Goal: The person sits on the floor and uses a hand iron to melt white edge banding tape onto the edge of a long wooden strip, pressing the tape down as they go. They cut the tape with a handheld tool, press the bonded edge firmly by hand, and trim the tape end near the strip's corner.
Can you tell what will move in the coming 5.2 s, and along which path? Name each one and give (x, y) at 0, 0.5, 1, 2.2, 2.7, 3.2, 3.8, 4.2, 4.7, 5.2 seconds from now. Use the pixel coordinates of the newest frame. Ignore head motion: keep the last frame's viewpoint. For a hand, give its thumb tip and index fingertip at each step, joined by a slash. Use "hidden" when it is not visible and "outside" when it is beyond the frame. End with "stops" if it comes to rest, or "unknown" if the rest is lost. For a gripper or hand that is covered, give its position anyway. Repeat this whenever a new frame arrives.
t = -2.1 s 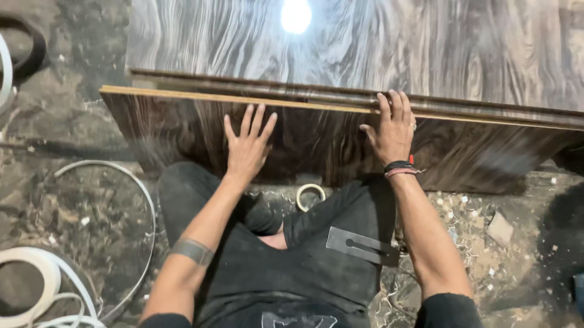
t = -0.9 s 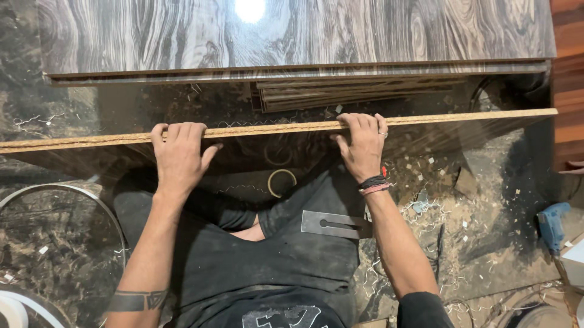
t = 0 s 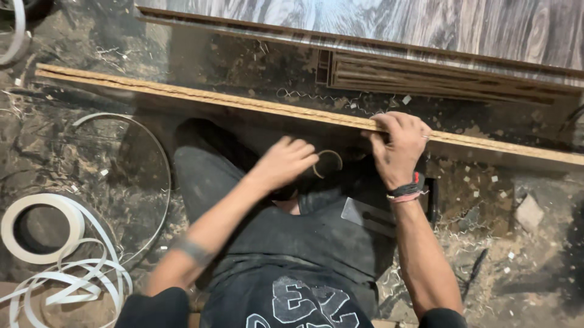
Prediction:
pair of long laminated wooden boards: (310, 123) (307, 123) (313, 122) (319, 123) (320, 124) (310, 121) (326, 128) (327, 130) (329, 124) (329, 124)
small masking tape roll: (327, 164) (310, 153) (370, 143) (385, 156) (386, 157) (381, 156) (402, 161) (403, 162) (405, 157) (393, 162)
left hand: (306, 165)/(314, 159) (308, 165)/(317, 152) (369, 127)/(377, 118) (374, 157)/(377, 145) (375, 153)/(376, 142) (376, 156)/(374, 142) (426, 137)/(423, 127) (431, 130)/(422, 127) (405, 136)/(419, 127) (424, 138)/(414, 128)
right hand: (370, 131)/(377, 119) (370, 138)/(384, 109) (384, 154)/(375, 147) (368, 170)/(373, 164) (369, 170)/(374, 164) (368, 171)/(372, 163) (412, 153)/(399, 155) (422, 147)/(404, 157) (424, 143)/(406, 151) (415, 143)/(402, 156)

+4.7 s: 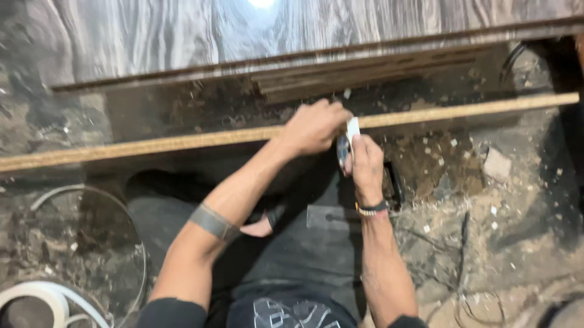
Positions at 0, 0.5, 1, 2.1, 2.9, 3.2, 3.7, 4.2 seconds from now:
pair of long laminated wooden boards: (265, 142) (265, 143) (267, 144) (305, 137) stops
small masking tape roll: (346, 153) (341, 159) (291, 189) (284, 166) (276, 170) (277, 169) (276, 168) (274, 177)
left hand: (338, 134)/(348, 122) (356, 131)/(345, 124) (354, 134)/(349, 123) (276, 158)/(276, 149) (284, 129)/(274, 126) (269, 158)/(279, 138) (268, 150)/(274, 138) (284, 148)/(272, 143)
right hand: (357, 135)/(345, 147) (354, 136)/(346, 152) (303, 155)/(296, 157) (284, 172)/(279, 162) (281, 146)/(272, 163) (283, 145)/(273, 163) (285, 151)/(277, 168) (283, 156)/(270, 166)

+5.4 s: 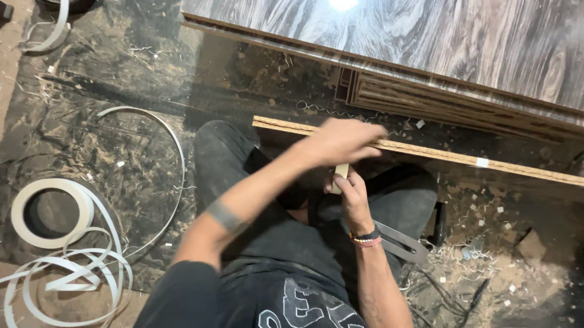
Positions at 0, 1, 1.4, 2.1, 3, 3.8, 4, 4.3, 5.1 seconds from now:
pair of long laminated wooden boards: (470, 164) (436, 159) (439, 162) (434, 159) (436, 158) (446, 160) (439, 161) (370, 133) (351, 142)
small masking tape roll: (339, 176) (284, 162) (281, 159) (281, 159) (281, 163) (318, 167) (325, 171) stops
white edge banding strip: (180, 150) (180, 150) (180, 150) (180, 150) (180, 150) (180, 150) (180, 150) (157, 128) (233, 109)
left hand: (377, 153)/(379, 138) (283, 139)/(281, 134) (290, 116)/(287, 112) (269, 140)/(285, 127) (285, 139)/(276, 130) (289, 142)/(281, 124) (288, 142)/(280, 125) (178, 119)/(168, 119) (256, 110)/(252, 87)
right hand: (337, 174)/(330, 173) (276, 152)/(267, 156) (283, 131)/(270, 148) (285, 134)/(269, 151) (288, 140)/(272, 154) (300, 181)/(313, 183) (321, 176)/(331, 176) (368, 142)/(382, 131) (239, 114)/(237, 115)

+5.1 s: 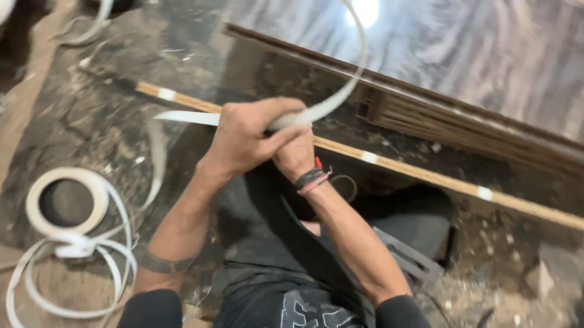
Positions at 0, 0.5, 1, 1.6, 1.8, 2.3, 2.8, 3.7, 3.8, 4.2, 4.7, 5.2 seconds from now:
pair of long laminated wooden boards: (383, 164) (376, 153) (308, 132) (289, 121) (281, 132) (265, 131) stops
white edge banding strip: (274, 122) (314, 161) (396, 180) (372, 142) (380, 153) (375, 155) (331, 135) (378, 153) (397, 159) (412, 165) (408, 165) (394, 162)
metal hand iron with black handle: (450, 246) (450, 246) (450, 246) (450, 246) (450, 246) (450, 246) (450, 246) (450, 246) (450, 246) (455, 248) (470, 265) outside
left hand: (298, 125)/(298, 103) (311, 174)/(319, 152) (379, 192)/(396, 173) (359, 143)/(364, 136) (356, 152)/(360, 145) (357, 155)/(359, 145) (232, 109)/(236, 98) (538, 217)/(535, 210) (537, 215)/(534, 210) (540, 215)/(546, 210) (547, 217)/(551, 210) (540, 214)/(544, 210)
right hand: (272, 126)/(269, 126) (411, 170)/(423, 163) (325, 156)/(337, 134) (475, 182)/(502, 157) (524, 190)/(553, 175) (487, 200)/(492, 189) (549, 218)/(551, 205) (541, 219)/(559, 204) (547, 225)/(583, 215) (444, 238)/(447, 238) (474, 243)/(477, 244) outside

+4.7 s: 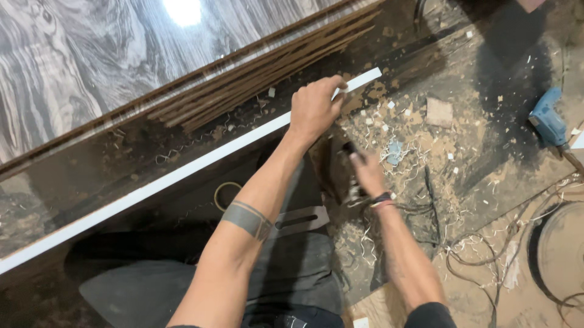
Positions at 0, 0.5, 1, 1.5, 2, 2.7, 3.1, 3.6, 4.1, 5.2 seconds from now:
white edge banding strip: (178, 175) (180, 175) (165, 181) (132, 193) (139, 193) (115, 203) (118, 203) (116, 204) (86, 217) (91, 217)
metal hand iron with black handle: (345, 175) (408, 85) (364, 78) (319, 91) (357, 70) (251, 126) (378, 57) (256, 123) (145, 177) (209, 144)
left hand: (347, 93)/(345, 84) (346, 93)/(345, 86) (333, 95)/(330, 89) (281, 122)/(277, 121) (280, 125)/(277, 123) (209, 163)/(203, 160) (209, 163)/(204, 161) (203, 166)/(198, 163) (153, 187)/(147, 182) (155, 191)/(149, 180)
right hand: (347, 147)/(354, 143) (426, 52)/(426, 52) (363, 38)/(373, 31) (317, 56)/(327, 46) (361, 31)/(372, 24) (260, 99)/(257, 77) (388, 21)/(388, 10) (269, 91)/(271, 69) (164, 143)/(163, 120) (230, 112)/(231, 90)

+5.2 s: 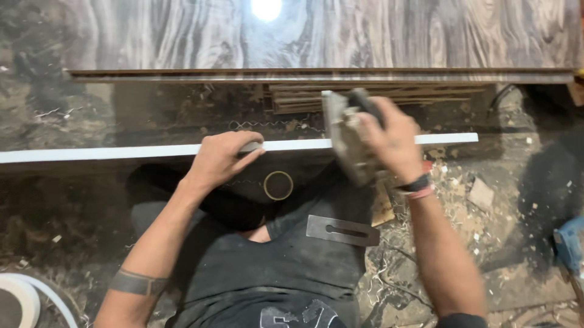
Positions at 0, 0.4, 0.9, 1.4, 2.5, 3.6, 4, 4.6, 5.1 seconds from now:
white edge banding strip: (201, 149) (207, 149) (210, 150) (209, 150) (222, 153) (217, 146) (218, 147) (211, 147) (223, 150)
metal hand iron with black handle: (353, 135) (318, 137) (487, 125) (390, 130) (501, 159) (390, 197) stops
left hand: (260, 152)/(258, 140) (253, 151)/(251, 139) stops
right hand: (362, 116)/(368, 100) (306, 120)/(308, 104) (495, 104)/(498, 104) (386, 116)/(390, 105) (518, 141)/(523, 146) (447, 96)/(426, 110) (261, 141)/(262, 109) (287, 144)/(272, 109) (432, 109)/(433, 104)

